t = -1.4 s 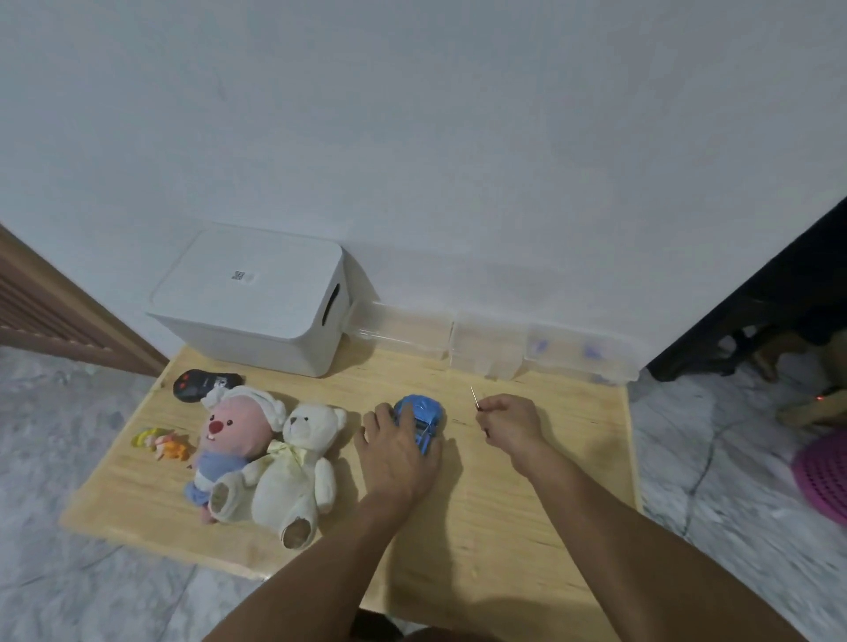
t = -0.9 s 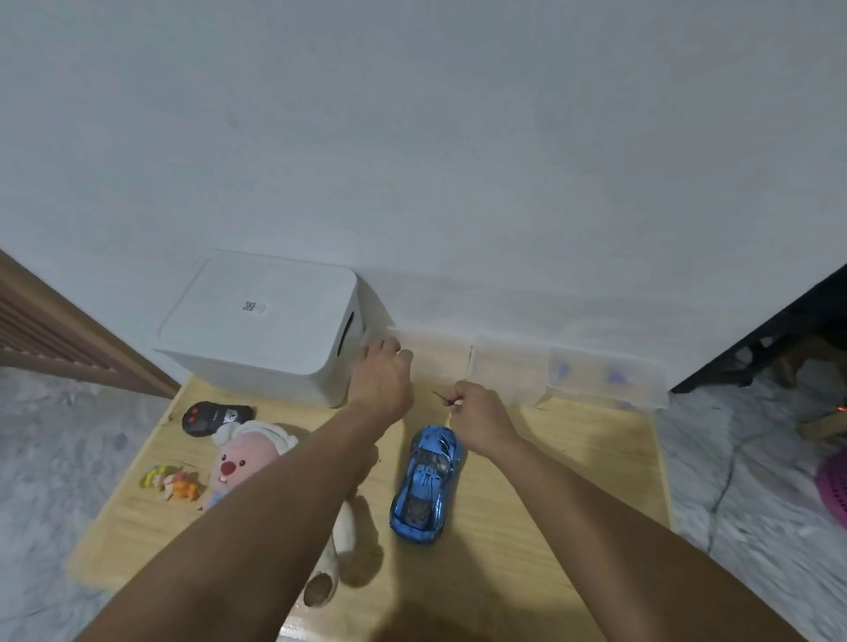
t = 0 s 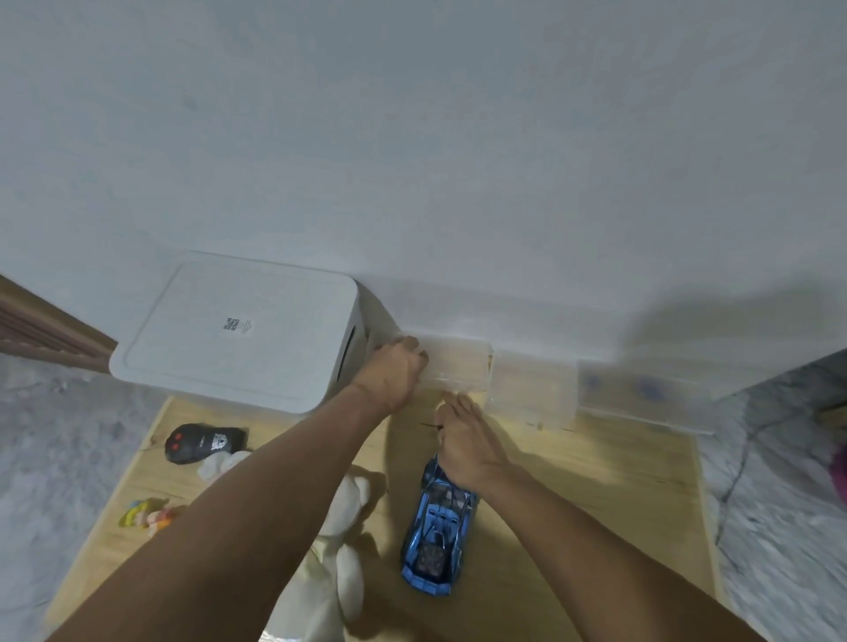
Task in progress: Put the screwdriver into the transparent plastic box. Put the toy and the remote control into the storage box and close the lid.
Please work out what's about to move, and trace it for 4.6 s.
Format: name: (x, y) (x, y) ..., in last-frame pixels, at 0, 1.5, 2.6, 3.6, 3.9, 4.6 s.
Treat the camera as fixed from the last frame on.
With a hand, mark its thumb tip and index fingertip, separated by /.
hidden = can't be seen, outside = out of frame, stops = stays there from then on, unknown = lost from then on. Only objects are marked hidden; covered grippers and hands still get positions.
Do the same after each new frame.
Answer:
transparent plastic box: (447, 364) (439, 367) (446, 367) (448, 372) (436, 391) (440, 401)
left hand: (409, 366)/(416, 355) (412, 369)/(427, 348) (400, 378)/(429, 359) (414, 400)/(427, 359) (391, 403)/(388, 385) (153, 395)/(147, 400)
right hand: (446, 437)/(436, 407) (489, 424)/(477, 412) (529, 437)/(522, 376) (539, 410)/(567, 362) (471, 424)/(477, 379) (319, 395)/(335, 387)

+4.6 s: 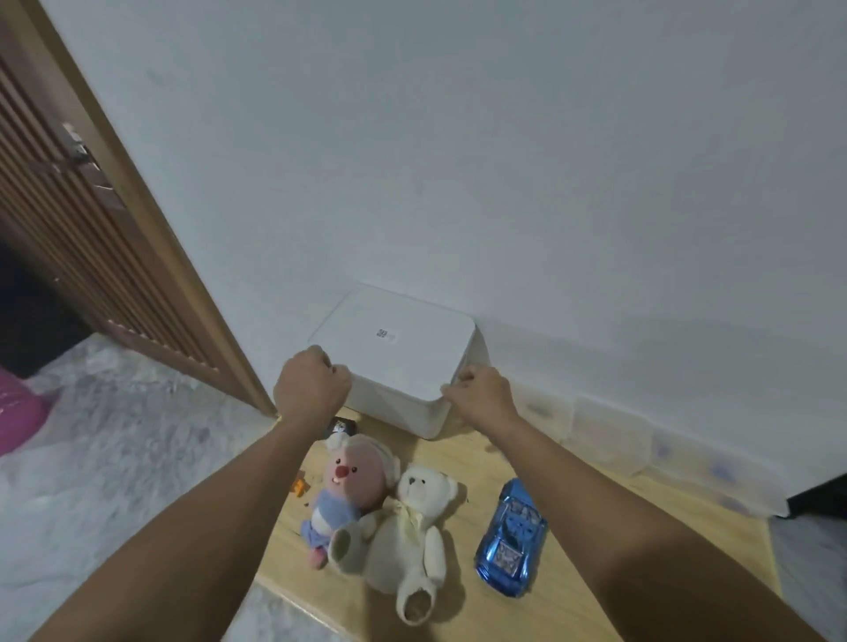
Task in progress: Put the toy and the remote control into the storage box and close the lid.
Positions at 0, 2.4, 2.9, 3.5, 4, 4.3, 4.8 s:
white storage box lid: (390, 339) (675, 610) outside (562, 546) stops
pink plush toy: (347, 492) (347, 492) (347, 492) (347, 492) (348, 501) (358, 498) (336, 400)
white teddy bear: (406, 536) (406, 536) (406, 536) (406, 536) (404, 538) (404, 540) (426, 435)
left hand: (337, 363)/(329, 368) (555, 566)/(554, 566) outside/(568, 623) (523, 566)/(507, 560) (365, 481)/(367, 448) (361, 492)/(371, 458) (328, 392)/(367, 378)
right hand: (446, 388)/(454, 389) outside outside (674, 634)/(682, 641) (442, 505)/(455, 490) (390, 502)/(420, 481) (397, 407)/(406, 374)

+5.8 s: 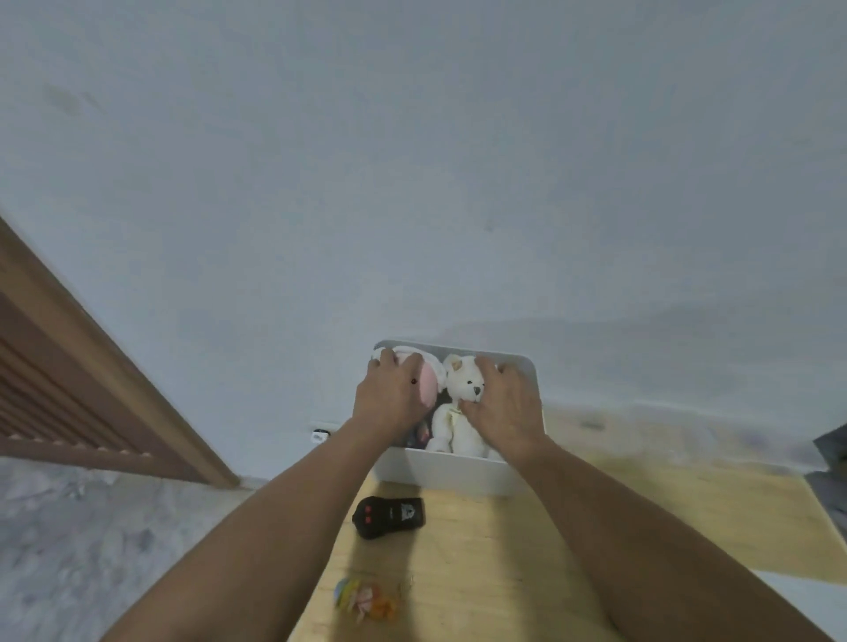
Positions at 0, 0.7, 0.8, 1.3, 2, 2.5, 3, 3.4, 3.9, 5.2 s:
pink plush toy: (418, 390) (423, 414) (423, 415) (414, 415) stops
small orange and yellow doll: (365, 600) (365, 600) (365, 600) (365, 600) (375, 601) (347, 538) (396, 399) (429, 377) (441, 408) (437, 411)
black remote control: (388, 516) (388, 516) (388, 516) (388, 516) (379, 519) (342, 454) (478, 405) (483, 443) (480, 448) (495, 450)
left hand: (435, 398)/(415, 363) (425, 408)/(415, 382) (418, 387)/(413, 361) (338, 487)/(341, 476) (356, 605)/(359, 572) (332, 549)/(324, 526) (386, 388)/(387, 371) (419, 362)/(425, 352) (431, 396)/(445, 384) (427, 404)/(415, 384)
right hand: (463, 399)/(477, 363) (464, 413)/(478, 380) (467, 402)/(472, 371) (405, 473)/(399, 472) (403, 530)/(383, 505) (353, 482)/(348, 437) (477, 424)/(478, 383) (485, 446)/(478, 424) (475, 452)/(488, 433) (549, 409)/(560, 389)

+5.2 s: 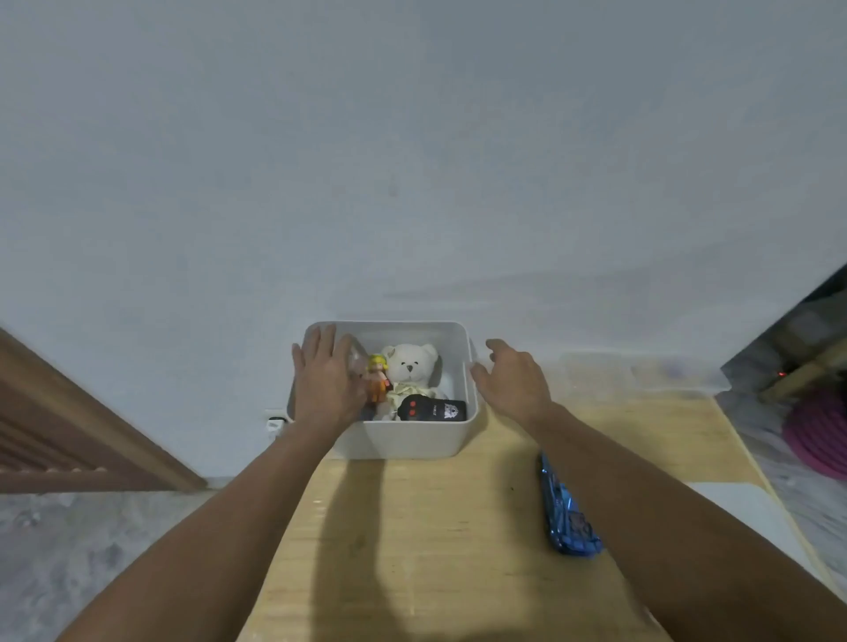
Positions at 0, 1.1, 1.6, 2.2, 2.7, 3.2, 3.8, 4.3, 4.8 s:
white storage box lid: (754, 519) (787, 581) (814, 513) (594, 397) (400, 379) (386, 374) stops
left hand: (359, 371)/(348, 355) (723, 577)/(663, 550) (690, 489)/(640, 474) (495, 372)/(454, 372) (336, 373)/(317, 375) (339, 360)/(304, 349) (359, 365)/(322, 331) (360, 366)/(324, 329) (375, 373)/(344, 350)
right hand: (476, 363)/(488, 345) (804, 585)/(806, 546) (806, 509)/(817, 501) (625, 397)/(647, 397) (471, 385)/(481, 379) (461, 375)/(472, 350) (434, 371)/(455, 337) (415, 379)/(451, 344) (403, 405)/(443, 325)

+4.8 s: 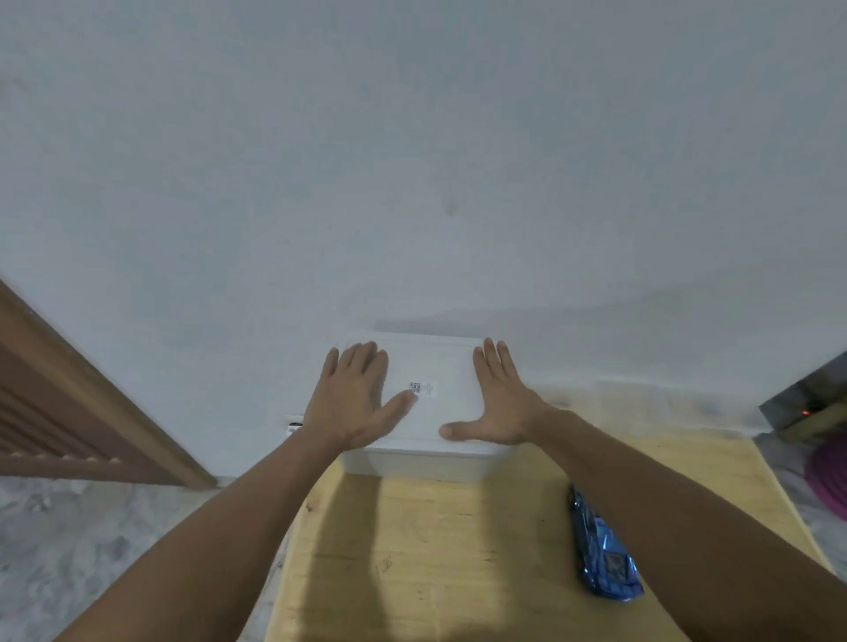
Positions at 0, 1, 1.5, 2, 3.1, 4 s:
blue toy car: (603, 549) (603, 549) (603, 549) (603, 549) (595, 536) (546, 571)
left hand: (414, 392)/(381, 364) (402, 458)/(404, 358) (410, 397)/(406, 356) (409, 385)/(391, 343) (448, 448)/(426, 400) (470, 616)/(446, 544)
right hand: (440, 427)/(481, 345) (454, 469)/(469, 361) (458, 385)/(473, 347) (451, 384)/(482, 351) (581, 544)/(605, 502) (530, 591)/(552, 538)

